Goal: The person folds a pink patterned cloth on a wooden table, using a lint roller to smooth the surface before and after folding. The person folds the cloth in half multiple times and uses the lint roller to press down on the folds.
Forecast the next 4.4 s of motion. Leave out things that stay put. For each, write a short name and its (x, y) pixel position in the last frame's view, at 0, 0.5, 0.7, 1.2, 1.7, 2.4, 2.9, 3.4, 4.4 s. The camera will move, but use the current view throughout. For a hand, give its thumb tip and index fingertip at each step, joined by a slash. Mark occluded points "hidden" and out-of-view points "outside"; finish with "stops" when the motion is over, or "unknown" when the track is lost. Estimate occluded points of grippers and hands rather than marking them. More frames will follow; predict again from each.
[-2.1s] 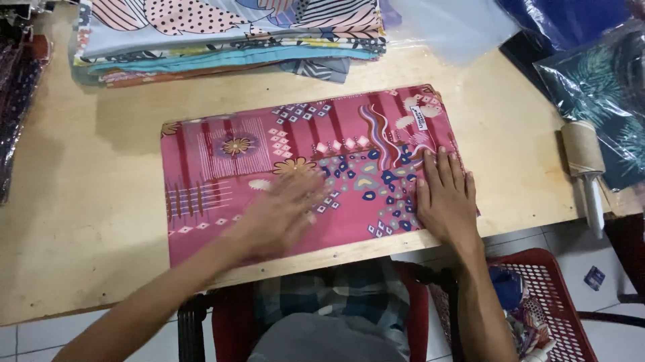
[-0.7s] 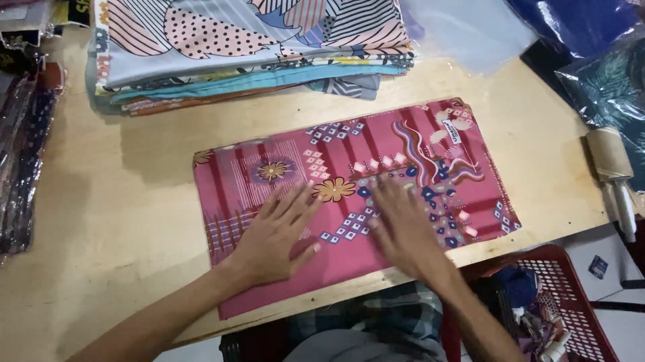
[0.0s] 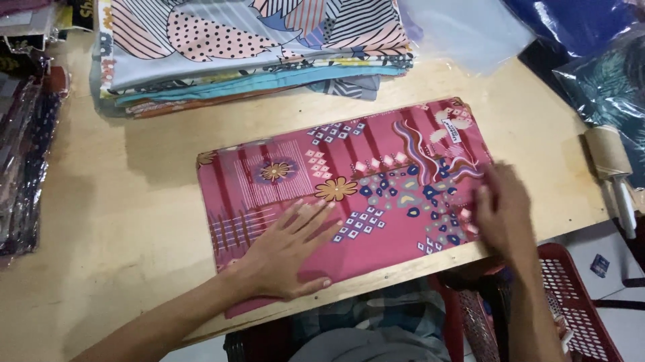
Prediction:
lint roller with beige roll and white handle: (610, 159) (619, 158) (624, 155) (394, 218) (348, 243) (483, 195) (486, 195) (360, 247) (495, 190)
left hand: (334, 283)/(343, 222) (334, 291)/(347, 226) (335, 287)/(348, 226) (320, 241)/(311, 190) (326, 252)/(318, 192) stops
right hand: (486, 186)/(486, 174) (601, 176)/(632, 176) (609, 181)/(615, 185) (413, 254)/(413, 249) (368, 278)/(372, 278) (479, 227)/(492, 239) (473, 234)/(485, 241) (369, 280)/(383, 281) (494, 217)/(502, 230)

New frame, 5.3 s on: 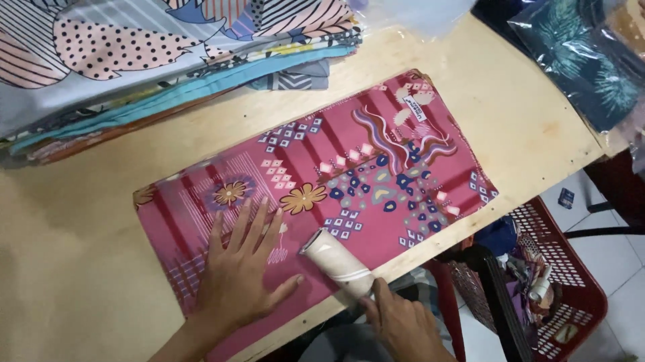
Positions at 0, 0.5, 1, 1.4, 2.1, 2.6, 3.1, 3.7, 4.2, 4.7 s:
lint roller with beige roll and white handle: (343, 267) (474, 177) (469, 177) (323, 225) (381, 164) (453, 125) (301, 214) (357, 146) (449, 104) (305, 210)
left hand: (305, 275)/(282, 210) (305, 277)/(280, 211) (305, 280)/(282, 216) (303, 273)/(269, 210) (294, 263)/(265, 204) (291, 265)/(268, 210) (284, 249)/(239, 191) (286, 245)/(236, 185) (284, 246)/(239, 190) (251, 221)/(202, 175)
right hand: (363, 301)/(376, 296) (475, 210)/(491, 214) (471, 213)/(483, 218) (347, 257)/(359, 254) (391, 194)/(408, 206) (455, 155)/(468, 168) (332, 241)/(343, 231) (370, 177)/(386, 185) (446, 136)/(454, 150) (326, 238)/(343, 232)

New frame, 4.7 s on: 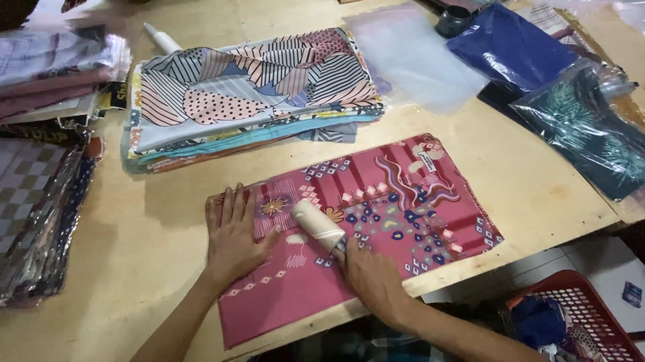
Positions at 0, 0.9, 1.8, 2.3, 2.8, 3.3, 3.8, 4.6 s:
lint roller with beige roll and white handle: (322, 228) (441, 155) (347, 213) (443, 155) (353, 197) (336, 219) (451, 160) (330, 231)
left hand: (279, 229)/(252, 188) (281, 230)/(263, 189) (297, 246)/(280, 196) (296, 248)/(281, 199) (284, 240)/(270, 199) (283, 235)/(259, 189) (281, 235)/(258, 191) (296, 251)/(279, 200)
right hand: (336, 254)/(353, 253) (443, 175)/(459, 190) (360, 238)/(377, 243) (445, 174)/(459, 188) (367, 229)/(383, 234) (350, 245)/(368, 245) (451, 180)/(467, 195) (348, 254)/(364, 255)

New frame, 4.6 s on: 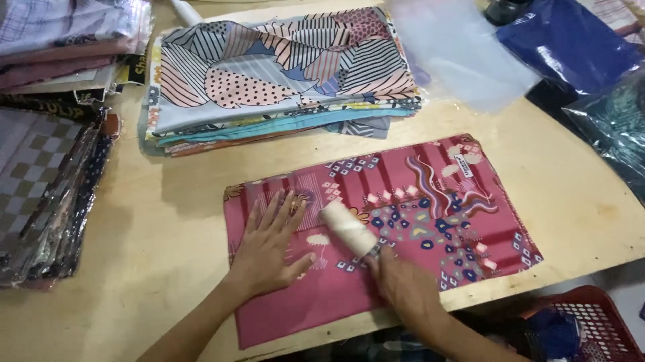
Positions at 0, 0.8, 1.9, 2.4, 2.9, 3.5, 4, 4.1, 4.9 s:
lint roller with beige roll and white handle: (353, 232) (487, 165) (462, 176) (428, 195) (342, 263) (503, 203) (392, 228) (344, 253) (501, 196)
left hand: (317, 254)/(303, 199) (316, 255)/(306, 200) (317, 256)/(305, 197) (316, 258)/(304, 201) (321, 268)/(321, 213) (320, 270)/(318, 215) (321, 275)/(313, 214) stops
right hand: (371, 259)/(387, 261) (488, 192)/(502, 208) (464, 202)/(479, 223) (441, 231)/(447, 235) (364, 298)/(371, 294) (495, 232)/(510, 244) (407, 266)/(417, 263) (364, 286)/(375, 283) (492, 223)/(508, 238)

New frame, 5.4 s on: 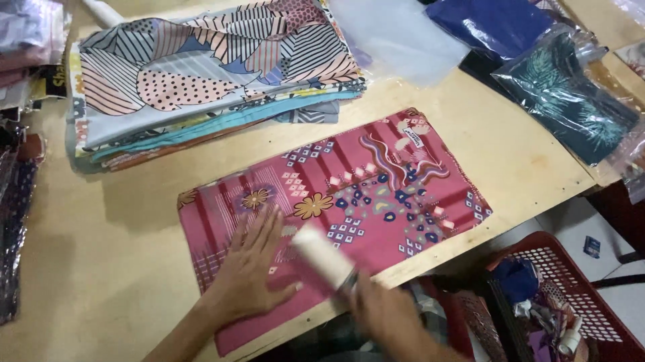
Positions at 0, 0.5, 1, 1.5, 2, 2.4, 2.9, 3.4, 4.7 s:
lint roller with beige roll and white handle: (326, 261) (427, 200) (434, 198) (375, 246) (471, 195) (357, 262) (387, 234) (489, 186) (466, 157)
left hand: (306, 284)/(285, 214) (308, 287)/(298, 222) (308, 291)/(299, 227) (309, 287)/(299, 221) stops
right hand: (354, 294)/(362, 272) (434, 233)/(450, 238) (444, 243)/(453, 242) (387, 277)/(405, 279) (477, 224)/(482, 238) (379, 298)/(391, 281) (399, 267)/(417, 270) (491, 212)/(502, 225) (463, 181)/(478, 196)

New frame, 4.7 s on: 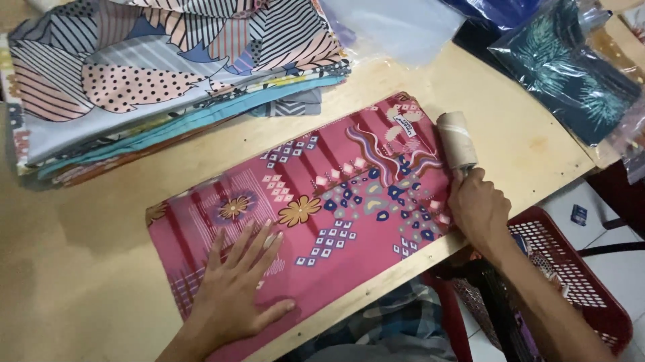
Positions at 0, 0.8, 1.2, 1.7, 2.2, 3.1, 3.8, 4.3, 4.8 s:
lint roller with beige roll and white handle: (458, 146) (214, 234) (215, 232) (340, 146) (445, 113) (293, 212) (439, 143) (248, 263) (340, 181)
left hand: (298, 303)/(282, 235) (195, 251)/(165, 213) (207, 256)/(168, 215) (217, 249)/(170, 211) (218, 250)/(170, 212) (243, 274)/(215, 215) (245, 279)/(216, 218) (250, 304)/(182, 223) (254, 295)/(222, 221)
right hand: (455, 173)/(471, 187) (240, 273)/(259, 265) (257, 259)/(256, 262) (354, 187)/(365, 177) (444, 137)/(460, 147) (315, 245)/(327, 247) (437, 170)/(449, 183) (267, 293)/(287, 289) (350, 210)/(365, 216)

